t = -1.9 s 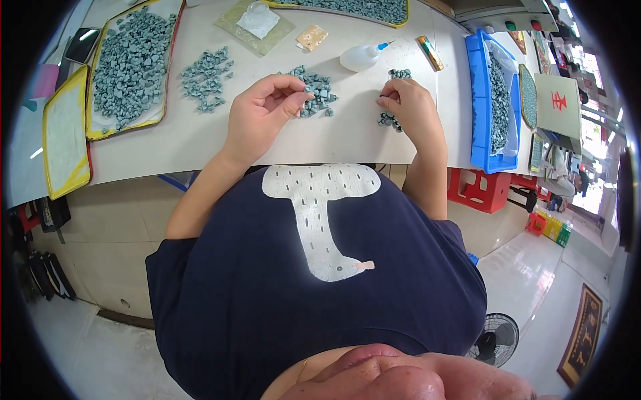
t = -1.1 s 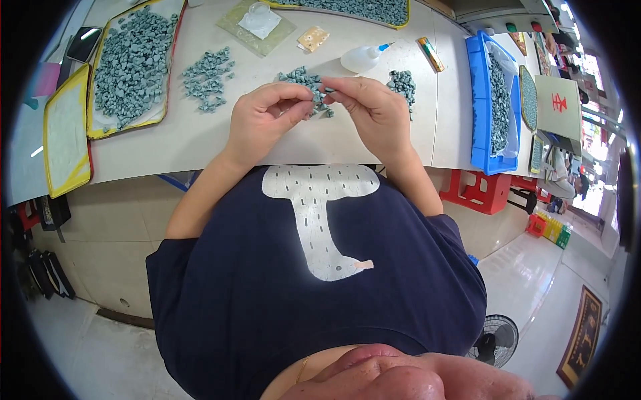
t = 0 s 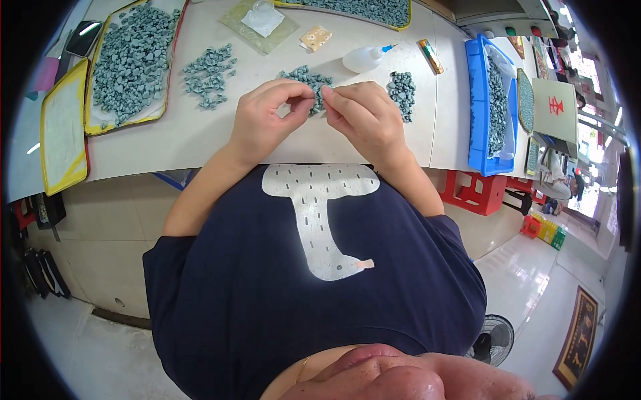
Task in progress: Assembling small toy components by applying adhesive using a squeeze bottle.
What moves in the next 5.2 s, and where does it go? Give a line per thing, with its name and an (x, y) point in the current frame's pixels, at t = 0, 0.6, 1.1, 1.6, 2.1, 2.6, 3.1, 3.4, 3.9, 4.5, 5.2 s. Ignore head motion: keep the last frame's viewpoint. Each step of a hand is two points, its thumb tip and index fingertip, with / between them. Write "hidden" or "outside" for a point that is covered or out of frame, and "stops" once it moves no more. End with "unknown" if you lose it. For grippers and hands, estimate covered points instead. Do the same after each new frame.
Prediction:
white squeeze glue bottle with blue nozzle: (364, 59) (364, 59) (364, 59) (364, 59) (364, 59) (364, 59) (364, 59) (370, 61) (368, 78) (374, 78) (386, 62)
small gray-green toy part: (316, 97) (308, 91) (331, 93) (326, 95) (317, 90) hidden hidden hidden hidden hidden hidden
small dark gray-green toy part: (320, 93) (312, 90) (337, 92) (332, 95) (323, 89) hidden hidden hidden hidden hidden hidden
left hand: (309, 103)/(309, 92) (300, 96)/(302, 87) (318, 96)/(323, 89) (313, 100)/(318, 92) (305, 99)/(310, 88) (298, 92)/(301, 78) (234, 75)/(235, 66) (262, 75)/(262, 65) (293, 79)/(309, 76) (297, 80)/(303, 65) (299, 88)/(302, 75)
right hand: (329, 101)/(328, 93) (319, 94)/(320, 91) (338, 97)/(342, 88) (331, 102)/(336, 95) (324, 96)/(327, 86) (326, 92)/(331, 82) (354, 65)/(373, 58) (351, 68)/(364, 51) (357, 92)/(364, 63) (379, 87)/(373, 65) (372, 73)/(384, 51)

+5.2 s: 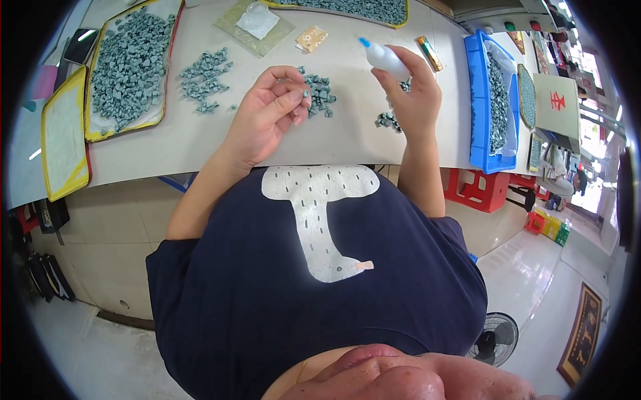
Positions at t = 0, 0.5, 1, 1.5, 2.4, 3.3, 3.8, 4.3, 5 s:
white squeeze glue bottle with blue nozzle: (387, 61) (357, 60) stops
small gray-green toy part: (306, 94) (306, 95) (318, 95) (310, 95) (312, 95) (330, 89) (331, 93) (327, 90) (332, 96)
small dark gray-green toy part: hidden hidden hidden (333, 93) (316, 95) (334, 88) (337, 92) (333, 89) (338, 95)
left hand: (296, 91)/(299, 78) (297, 92)/(303, 82) (308, 95)/(316, 89) (300, 95)/(308, 89) (299, 92)/(306, 93) (320, 97)/(327, 90) (319, 100)/(323, 89) (318, 99)/(318, 88) (320, 110)/(324, 98)
right hand: (372, 73)/(384, 50) (378, 72)/(386, 55) (390, 90)/(392, 82) (342, 101)/(338, 88) (325, 103)/(323, 94) (337, 93)/(344, 89) (342, 95)/(347, 87) (340, 94)/(347, 90) (342, 102)/(350, 98)

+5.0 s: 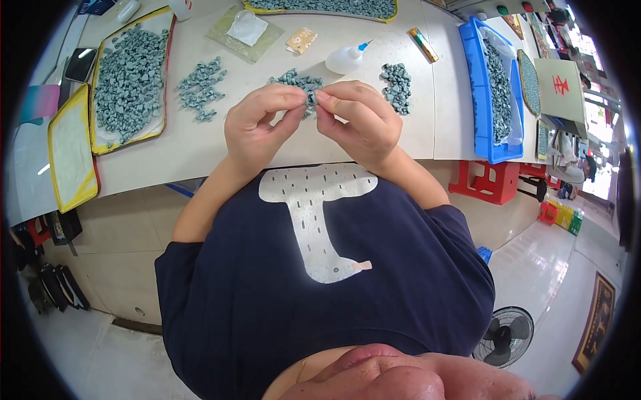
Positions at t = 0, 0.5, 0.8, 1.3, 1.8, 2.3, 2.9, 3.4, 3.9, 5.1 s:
white squeeze glue bottle with blue nozzle: (345, 59) (345, 59) (345, 59) (345, 59) (345, 59) (346, 59) (359, 75) (356, 78) (361, 72) (334, 56)
left hand: (300, 112)/(301, 101) (300, 113)/(300, 104) (303, 111)/(302, 105) (304, 109)/(302, 103) (291, 104)/(289, 94) (230, 75)/(229, 68) (279, 87)/(297, 83) (276, 84)/(294, 81) unknown
right hand: (320, 103)/(324, 98) (319, 103)/(323, 103) (321, 105)/(330, 106) (320, 105)/(328, 101) (336, 100)/(333, 91) (339, 71)/(350, 51) (349, 89)/(352, 59) (354, 86)/(348, 62) (357, 81)/(355, 56) (382, 74)/(377, 65)

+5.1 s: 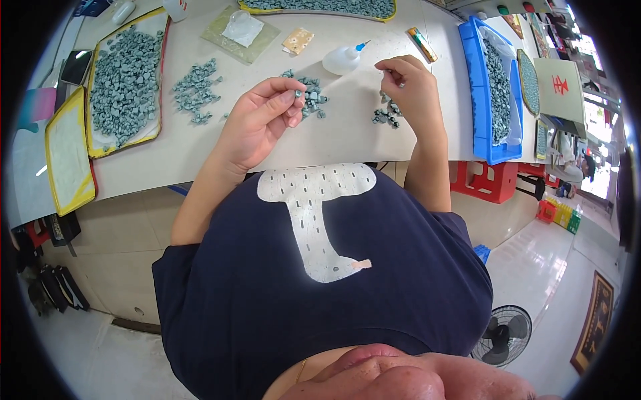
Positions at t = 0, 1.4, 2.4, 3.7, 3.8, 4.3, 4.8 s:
white squeeze glue bottle with blue nozzle: (342, 59) (342, 59) (342, 59) (353, 67) (355, 70) (346, 73) (341, 73)
small gray-green toy part: hidden hidden hidden (290, 86) (285, 82) (276, 79) (276, 79)
left hand: (287, 92)/(302, 86) (286, 95)/(291, 87) (296, 94)/(294, 81) (278, 87)/(288, 82) (273, 83)/(285, 78) (267, 79)/(278, 74) (268, 79)/(277, 75)
right hand: (385, 76)/(380, 67) (312, 103)/(309, 96) (312, 101)/(312, 84) (335, 78)/(347, 50) (339, 82)/(350, 51) (347, 84)/(351, 58) (347, 80)/(344, 60)

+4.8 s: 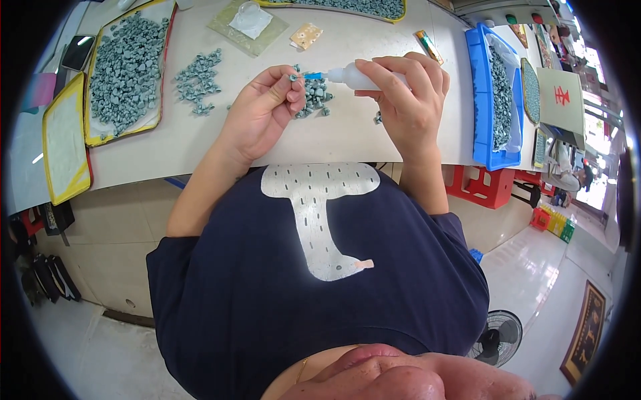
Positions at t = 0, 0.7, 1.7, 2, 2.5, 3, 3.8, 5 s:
white squeeze glue bottle with blue nozzle: (362, 77) (355, 61) stops
small gray-green toy part: (292, 78) (302, 77) (306, 91) (311, 93) (312, 88) (310, 88) (317, 89) hidden
small dark gray-green toy part: hidden hidden (377, 72) (325, 83) (318, 86) (315, 86) (322, 90) hidden
left hand: (284, 78)/(293, 74) (288, 80)/(300, 73) (295, 94)/(306, 85) (297, 96)/(307, 85) (299, 92)/(306, 81) (300, 94)/(302, 81) (303, 101)/(311, 92) (225, 106)/(227, 96)
right hand: (364, 84)/(363, 64) (349, 69)/(361, 50) (374, 79)/(375, 63) (329, 89)/(327, 75) (325, 90)/(328, 83) (322, 90)/(325, 87) (322, 98)/(327, 94) (356, 63)/(368, 39)

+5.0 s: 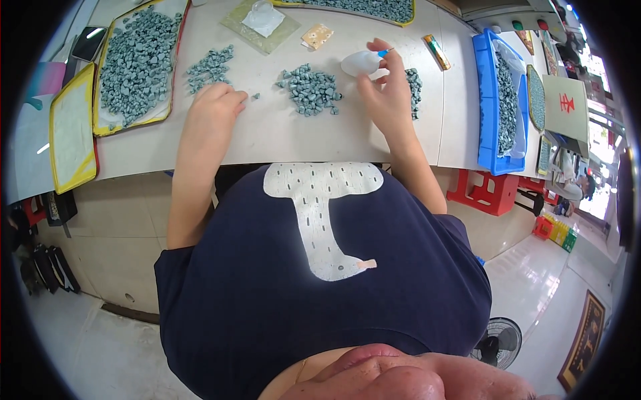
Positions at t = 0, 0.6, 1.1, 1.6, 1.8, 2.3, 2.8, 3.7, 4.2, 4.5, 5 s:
white squeeze glue bottle with blue nozzle: (362, 63) (376, 76) (368, 83) (373, 82) (392, 61) (356, 57) stops
small gray-green toy part: hidden (303, 81) (301, 80) (301, 80) (305, 80) (322, 87) (326, 90) (318, 95) (317, 91) stops
left hand: (238, 105)/(241, 95) (296, 77)/(307, 79) (291, 75)/(302, 77) (293, 75)/(304, 78) (295, 77)/(306, 78) (308, 85)/(322, 84) (313, 90)/(325, 88) (306, 96)/(316, 89) (303, 91)/(314, 88) stops
right hand: (365, 68)/(378, 45) (363, 89)/(375, 58) (365, 95)/(366, 68) (371, 93)/(374, 69) (377, 74)/(391, 51) (380, 72)/(388, 52) (413, 72)/(413, 65) (335, 94)/(328, 81) (333, 98)/(330, 81) (335, 101)/(332, 92) (332, 95)/(332, 87)

